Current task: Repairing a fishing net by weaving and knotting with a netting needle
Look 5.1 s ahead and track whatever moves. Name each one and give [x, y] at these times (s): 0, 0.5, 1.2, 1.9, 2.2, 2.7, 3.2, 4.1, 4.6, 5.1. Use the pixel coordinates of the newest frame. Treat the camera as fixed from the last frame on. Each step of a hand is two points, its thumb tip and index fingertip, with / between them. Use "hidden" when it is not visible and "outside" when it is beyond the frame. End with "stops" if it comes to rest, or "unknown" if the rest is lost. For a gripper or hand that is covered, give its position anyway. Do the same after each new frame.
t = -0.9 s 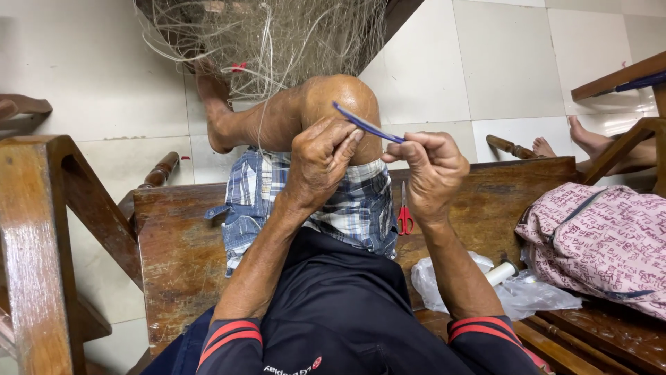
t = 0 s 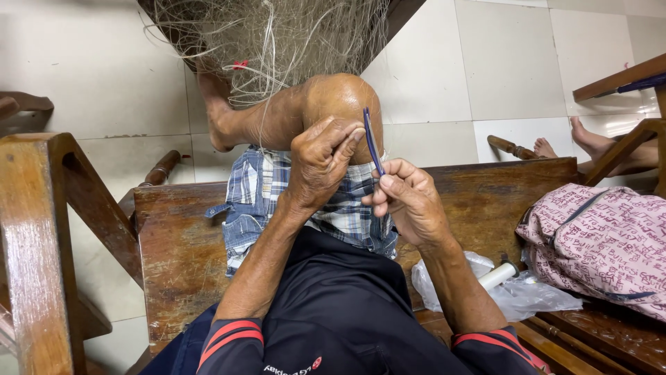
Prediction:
blue netting needle: [377, 158] [375, 160] [372, 178] [372, 187] [371, 196] [371, 205] [378, 202] [358, 219] [354, 226] [349, 223]
left hand: [361, 128]/[364, 128] [357, 128]/[361, 126] [357, 127]/[360, 121] [361, 120]/[362, 117] [366, 125]/[367, 126] [360, 121]/[365, 122] [350, 112]/[355, 115] [348, 111]/[354, 116] [349, 112]/[356, 117] [350, 113]/[358, 120]
right hand: [384, 180]/[375, 173] [377, 177]/[365, 162] [374, 195]/[360, 169] [370, 201]/[362, 191] [370, 206]/[362, 198] [373, 205]/[363, 206] [387, 212]/[377, 205] [368, 224]/[361, 223] [364, 230]/[357, 227] [361, 226]/[353, 228]

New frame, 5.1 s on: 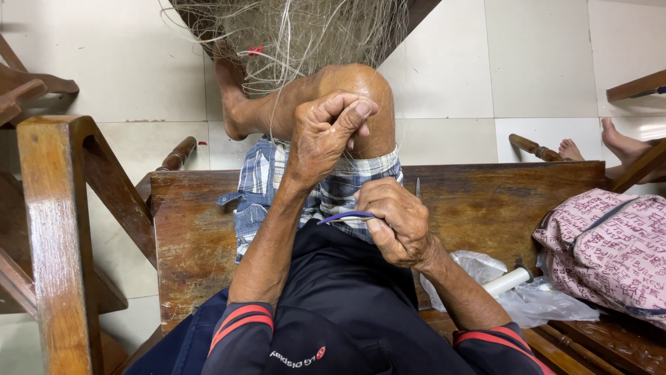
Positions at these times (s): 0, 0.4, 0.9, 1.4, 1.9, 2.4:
blue netting needle: [359, 215] [368, 214] [376, 216] stops
left hand: [366, 102]/[374, 109] [362, 104]/[369, 111] [347, 96]/[356, 98] [372, 98]/[377, 85] [378, 99]/[380, 106] [369, 95]/[369, 108]
right hand: [371, 219]/[363, 220] [380, 220]/[372, 220] [384, 222]/[376, 222] stops

